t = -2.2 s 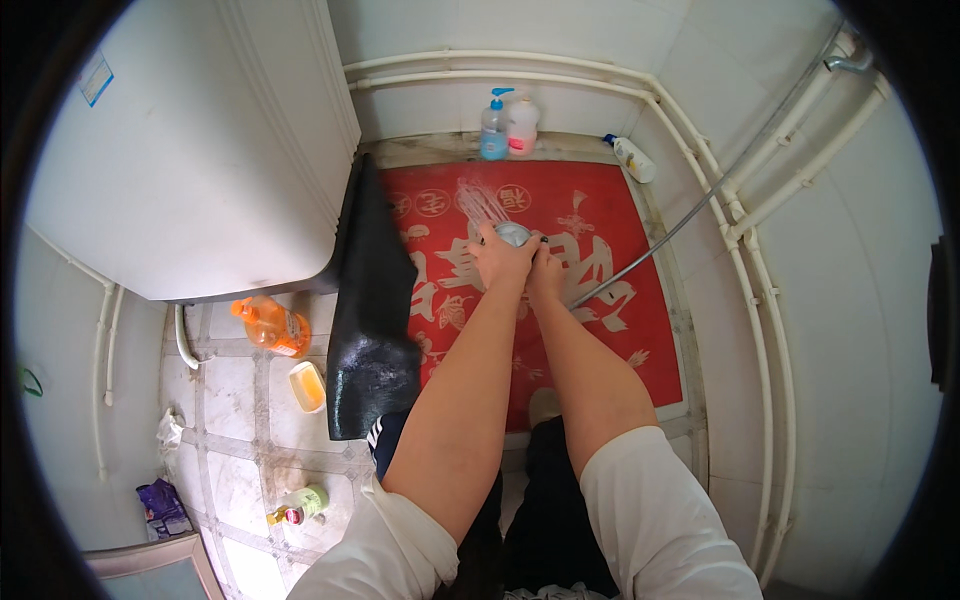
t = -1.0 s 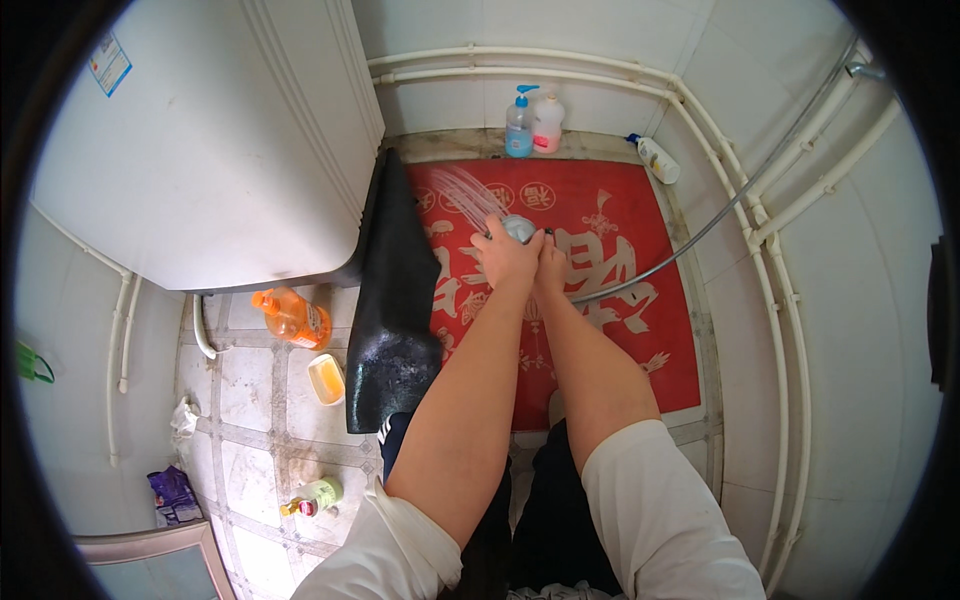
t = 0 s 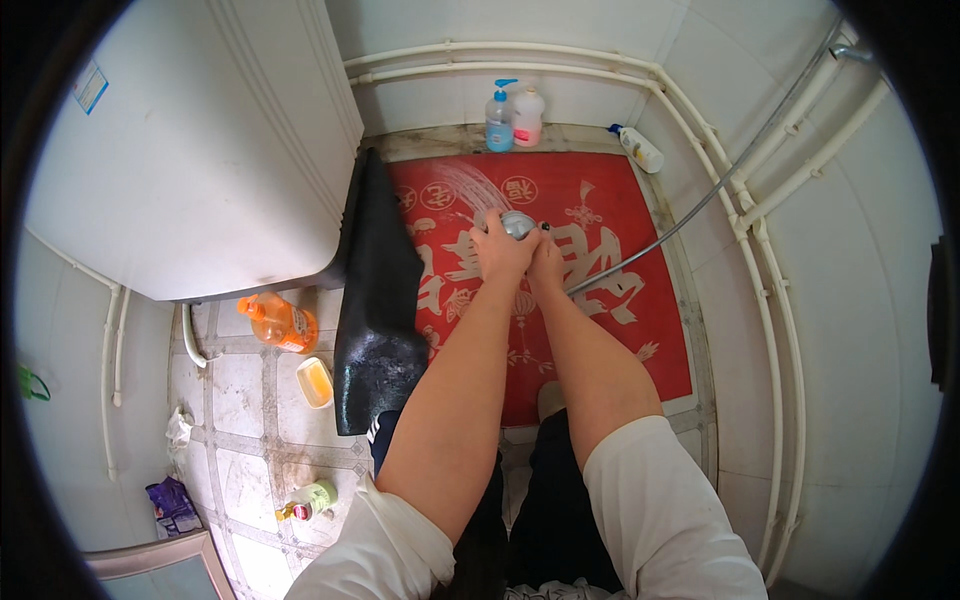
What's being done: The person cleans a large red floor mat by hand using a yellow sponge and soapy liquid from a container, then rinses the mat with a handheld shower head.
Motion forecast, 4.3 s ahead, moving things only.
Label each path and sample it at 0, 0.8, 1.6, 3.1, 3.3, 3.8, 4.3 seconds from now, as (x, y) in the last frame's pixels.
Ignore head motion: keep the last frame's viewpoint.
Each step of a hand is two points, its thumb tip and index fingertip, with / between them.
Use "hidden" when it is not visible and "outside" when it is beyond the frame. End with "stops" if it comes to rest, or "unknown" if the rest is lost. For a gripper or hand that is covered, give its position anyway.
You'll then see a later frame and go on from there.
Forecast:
chrome handheld shower head: (516, 225) (529, 238) (528, 243) (537, 288) (533, 274) (529, 268) (541, 263)
left hand: (536, 234)/(495, 212) (528, 216)/(495, 217) (546, 234)/(507, 228) (547, 273)/(520, 279) (549, 269)/(504, 258) (546, 265)/(498, 252) (558, 262)/(514, 247)
right hand: (544, 227)/(525, 244) (519, 246)/(538, 239) (523, 272)/(554, 239) (529, 321)/(530, 292) (522, 312)/(530, 277) (520, 306)/(535, 269) (528, 294)/(554, 262)

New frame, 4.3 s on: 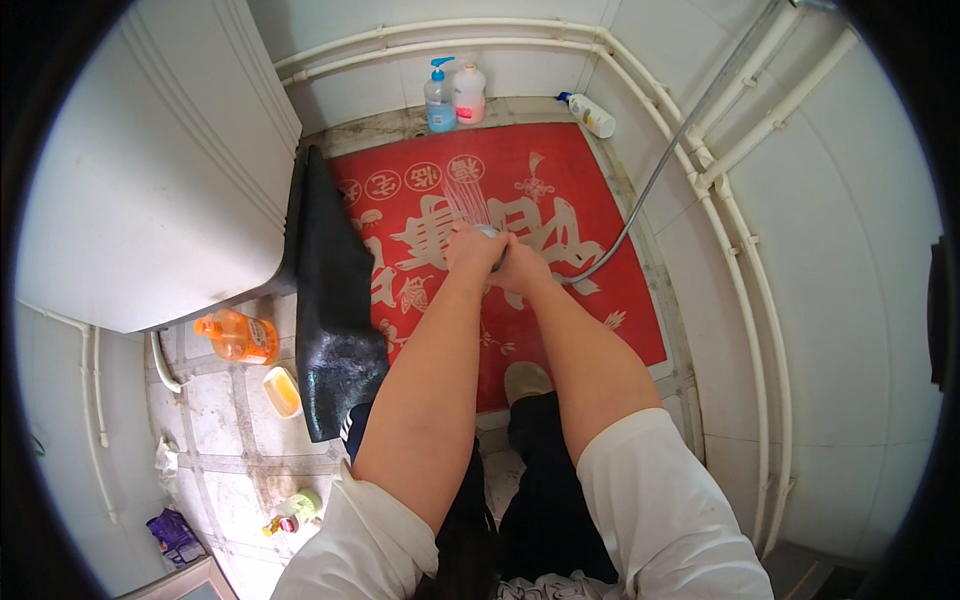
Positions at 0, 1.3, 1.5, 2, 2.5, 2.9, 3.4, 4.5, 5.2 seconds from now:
chrome handheld shower head: (489, 243) (489, 219) (479, 234) (467, 235) (470, 250) (478, 216) (528, 235) (570, 220) (699, 389)
left hand: (507, 240)/(460, 230) (508, 218)/(465, 206) (496, 231)/(455, 226) (488, 232)/(444, 231) (483, 240)/(454, 236) (496, 213)/(465, 206) (537, 252)/(532, 227) (579, 220)/(562, 189) (561, 264)/(550, 243)
right hand: (478, 277)/(504, 241) (478, 250)/(508, 226) (467, 269)/(499, 236) (457, 281)/(482, 237) (464, 290)/(480, 252) (467, 249)/(498, 222) (503, 241)/(539, 248) (564, 229)/(598, 222) (706, 383)/(692, 389)

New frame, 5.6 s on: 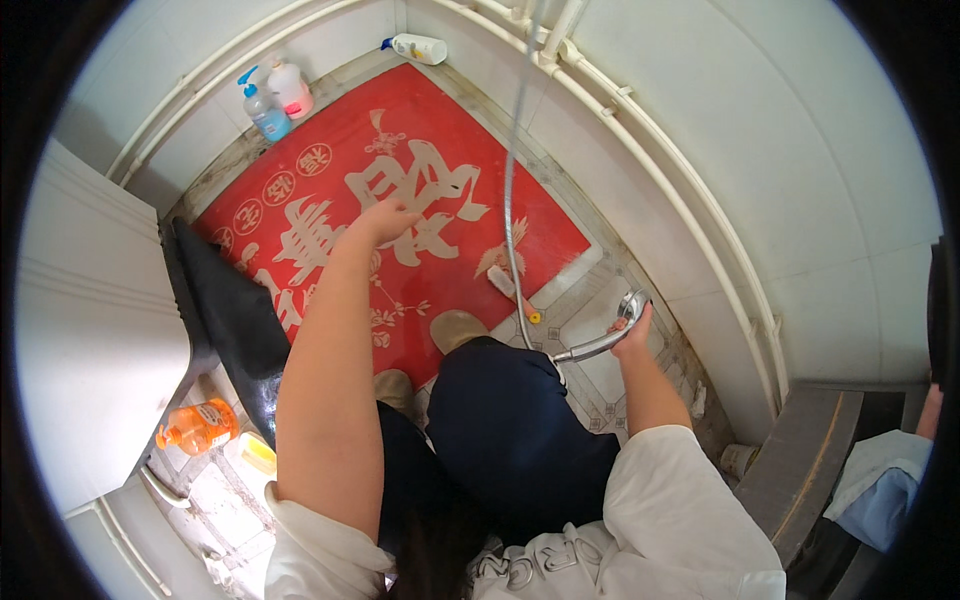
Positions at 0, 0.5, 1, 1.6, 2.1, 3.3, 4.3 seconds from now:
chrome handheld shower head: (631, 309) (604, 322) (599, 329) (614, 343) (596, 332) (578, 319) (582, 311)
yellow-handled scrub brush: (511, 292) (511, 292) (511, 292) (511, 292) (508, 300) (492, 302) (485, 304)
left hand: (416, 219)/(402, 208) (413, 224)/(396, 213) (414, 225)/(398, 217) (476, 272)/(478, 262) (530, 305)/(521, 269) (524, 290)/(516, 270) (520, 287)/(513, 269)
right hand: (651, 302)/(629, 312) (625, 319)/(602, 331) (620, 329)/(595, 337) (632, 346)/(610, 341) (616, 336)/(593, 342) (596, 321)/(573, 324) (600, 312)/(577, 312)

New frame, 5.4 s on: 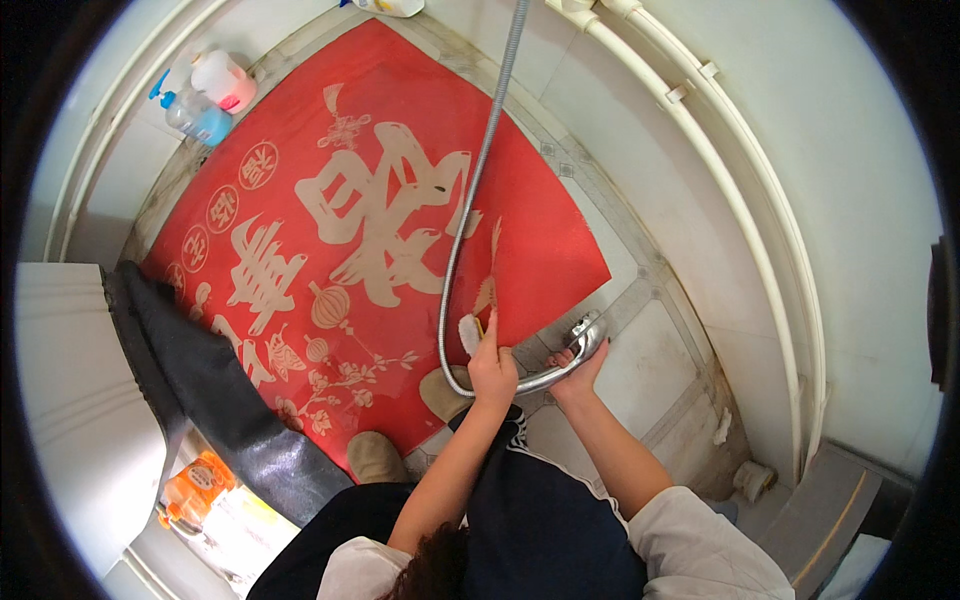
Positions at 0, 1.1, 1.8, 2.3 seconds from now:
chrome handheld shower head: (588, 333) (610, 332) (664, 350) (631, 230)
yellow-handled scrub brush: (475, 342) (485, 336) (492, 305) (461, 240)
left hand: (502, 347)/(493, 312) (522, 327)/(515, 298) (514, 371)/(519, 339) (322, 391)/(293, 357)
right hand: (609, 339)/(578, 346) (631, 338)/(605, 338) (685, 356)/(661, 352) (657, 240)/(620, 234)

